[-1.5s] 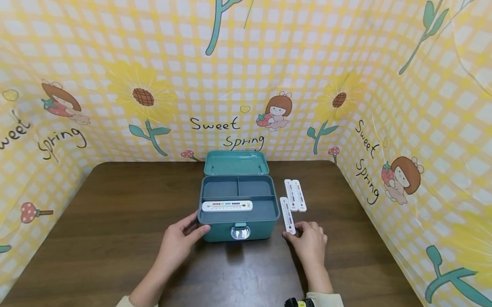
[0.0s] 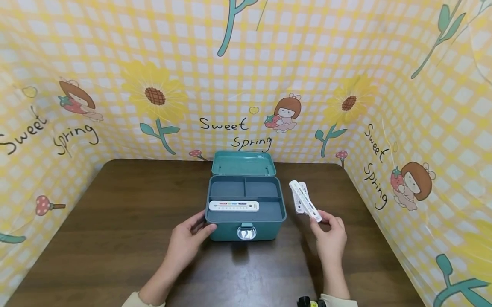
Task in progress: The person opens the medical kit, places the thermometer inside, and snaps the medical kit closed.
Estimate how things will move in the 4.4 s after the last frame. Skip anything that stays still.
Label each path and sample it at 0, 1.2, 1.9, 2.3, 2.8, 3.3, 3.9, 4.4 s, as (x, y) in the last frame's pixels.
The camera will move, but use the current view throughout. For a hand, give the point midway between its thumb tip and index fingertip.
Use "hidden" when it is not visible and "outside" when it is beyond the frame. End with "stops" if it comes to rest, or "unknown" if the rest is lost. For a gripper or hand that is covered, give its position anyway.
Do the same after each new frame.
white cased thermometer: (306, 201) (291, 197) (275, 204) (269, 209) (263, 211) (261, 213) (257, 213) (249, 214)
right hand: (306, 214) (299, 203) (284, 204) (277, 207) (271, 209) (271, 212) (267, 213) (260, 213)

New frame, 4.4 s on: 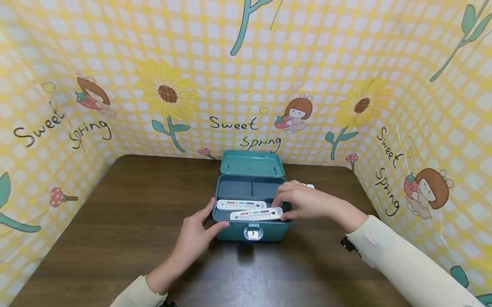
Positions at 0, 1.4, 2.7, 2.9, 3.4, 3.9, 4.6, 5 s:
white cased thermometer: (257, 214) (242, 215) stops
right hand: (268, 214) (255, 215) (265, 210) (274, 205) (297, 197) (312, 204) (308, 207) (309, 210)

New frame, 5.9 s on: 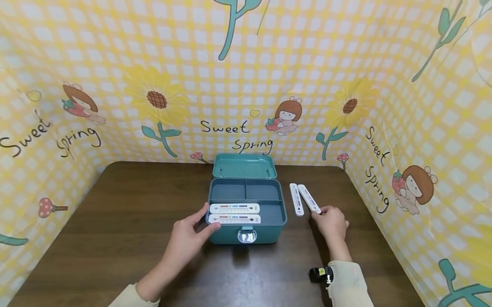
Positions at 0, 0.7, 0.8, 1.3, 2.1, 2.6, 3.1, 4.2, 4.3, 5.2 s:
white cased thermometer: (309, 199) (315, 189) (317, 185) (315, 182) (295, 182) (276, 199) (272, 201) (252, 204) (251, 204) (238, 205)
right hand: (308, 212) (317, 202) (317, 199) (320, 197) (307, 190) (289, 198) (283, 198) (265, 202) (263, 203) (251, 205)

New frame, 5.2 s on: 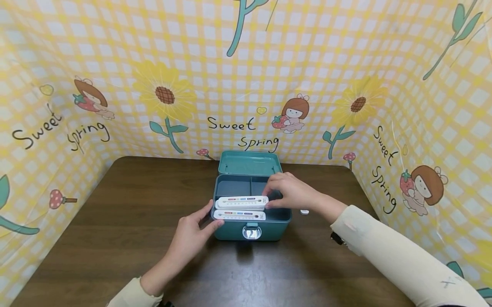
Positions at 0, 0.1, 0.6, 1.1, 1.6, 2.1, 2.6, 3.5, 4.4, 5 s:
right hand: (256, 202) (255, 203) (254, 205) (254, 205) (255, 204) (269, 197) (291, 190) (296, 197) (294, 206) (294, 210)

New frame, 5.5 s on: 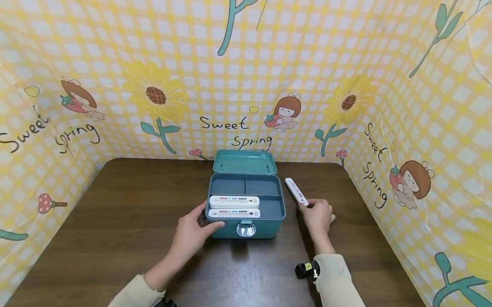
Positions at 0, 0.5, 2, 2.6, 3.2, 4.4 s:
white cased thermometer: (297, 193) (300, 181) (299, 179) (282, 192) (273, 204) (262, 211)
right hand: (293, 202) (299, 194) (306, 189) (293, 196) (283, 204) (275, 212)

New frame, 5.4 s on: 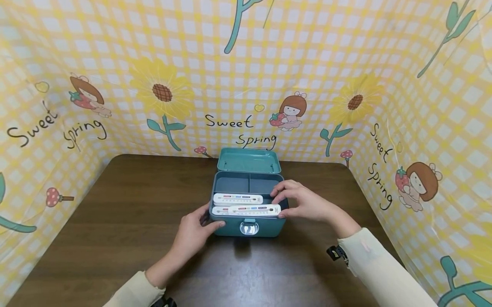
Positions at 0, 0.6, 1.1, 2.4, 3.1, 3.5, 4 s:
white cased thermometer: (255, 210) (250, 209) (245, 209) (239, 209) stops
right hand: (267, 211) (262, 210) (258, 210) (252, 211) (252, 212) (259, 206) (267, 197)

